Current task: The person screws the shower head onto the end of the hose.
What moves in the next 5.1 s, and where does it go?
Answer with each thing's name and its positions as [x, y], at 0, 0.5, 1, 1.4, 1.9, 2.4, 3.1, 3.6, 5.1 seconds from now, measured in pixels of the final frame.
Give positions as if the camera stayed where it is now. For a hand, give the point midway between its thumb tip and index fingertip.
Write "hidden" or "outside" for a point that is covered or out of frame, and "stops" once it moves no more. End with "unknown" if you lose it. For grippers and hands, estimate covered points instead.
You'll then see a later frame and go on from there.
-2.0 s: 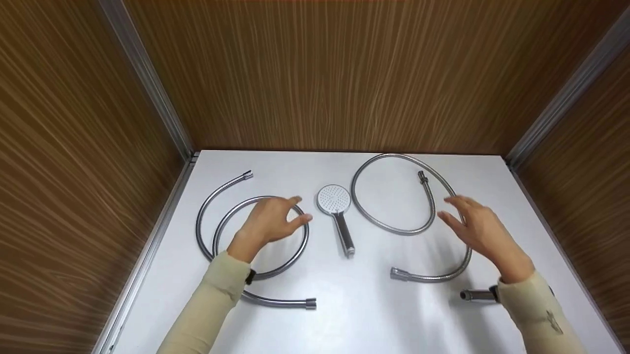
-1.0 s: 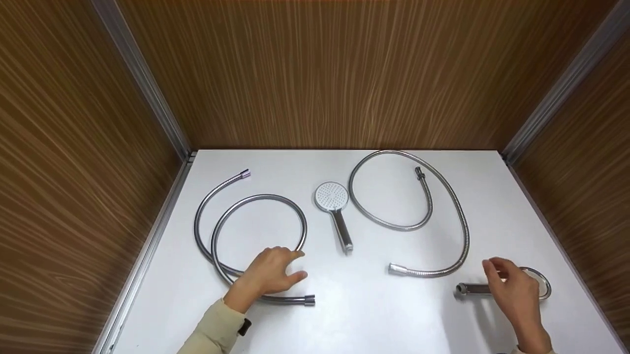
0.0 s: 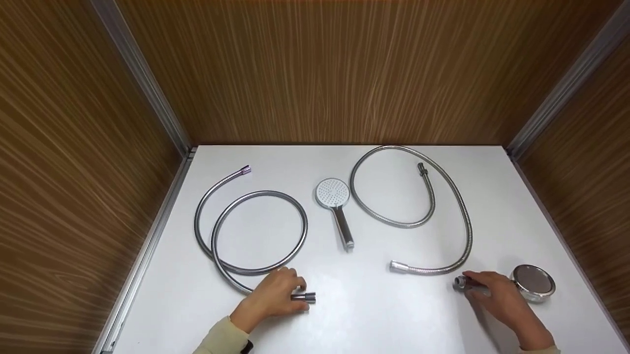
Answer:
chrome shower head with gray face: [515, 283] [515, 284] [515, 290] [508, 283] [473, 274] [441, 279] [402, 273] [391, 273] [380, 274]
left hand: [312, 295] [312, 297] [314, 295] [314, 288] [315, 283] [319, 280] stops
right hand: [471, 280] [470, 279] [468, 273] [460, 266] [425, 264] [391, 272] [355, 274] [346, 276] [336, 278]

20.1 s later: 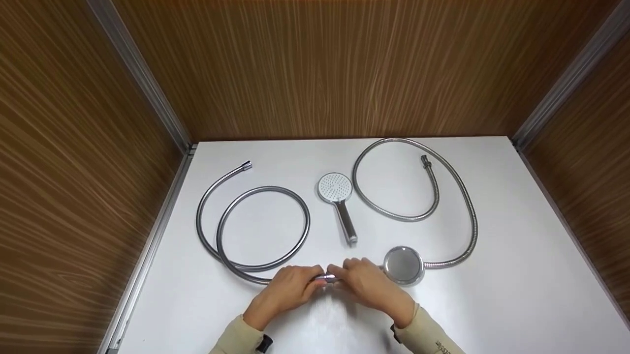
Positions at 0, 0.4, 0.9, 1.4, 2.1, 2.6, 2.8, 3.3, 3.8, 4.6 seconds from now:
chrome shower head with gray face: [382, 269] [381, 274] [382, 285] [381, 288] [381, 293] stops
left hand: [328, 279] [329, 284] [331, 290] [330, 291] [330, 294] [331, 291] [331, 285] [325, 248] [333, 230] [337, 227]
right hand: [339, 277] [340, 282] [339, 289] [339, 290] [338, 294] [338, 294] [341, 287] [371, 255] [392, 250] [408, 249]

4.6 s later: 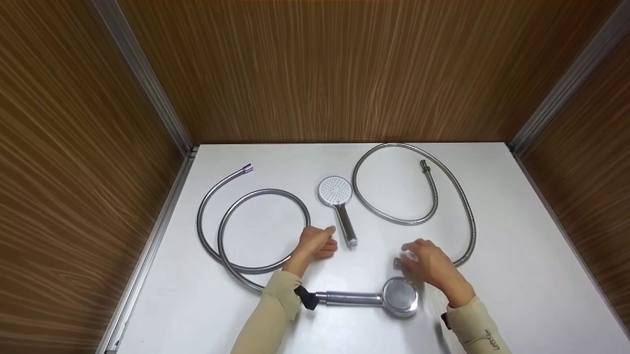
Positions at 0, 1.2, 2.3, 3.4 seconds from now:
left hand: [338, 230] [348, 227] [354, 225] [361, 222]

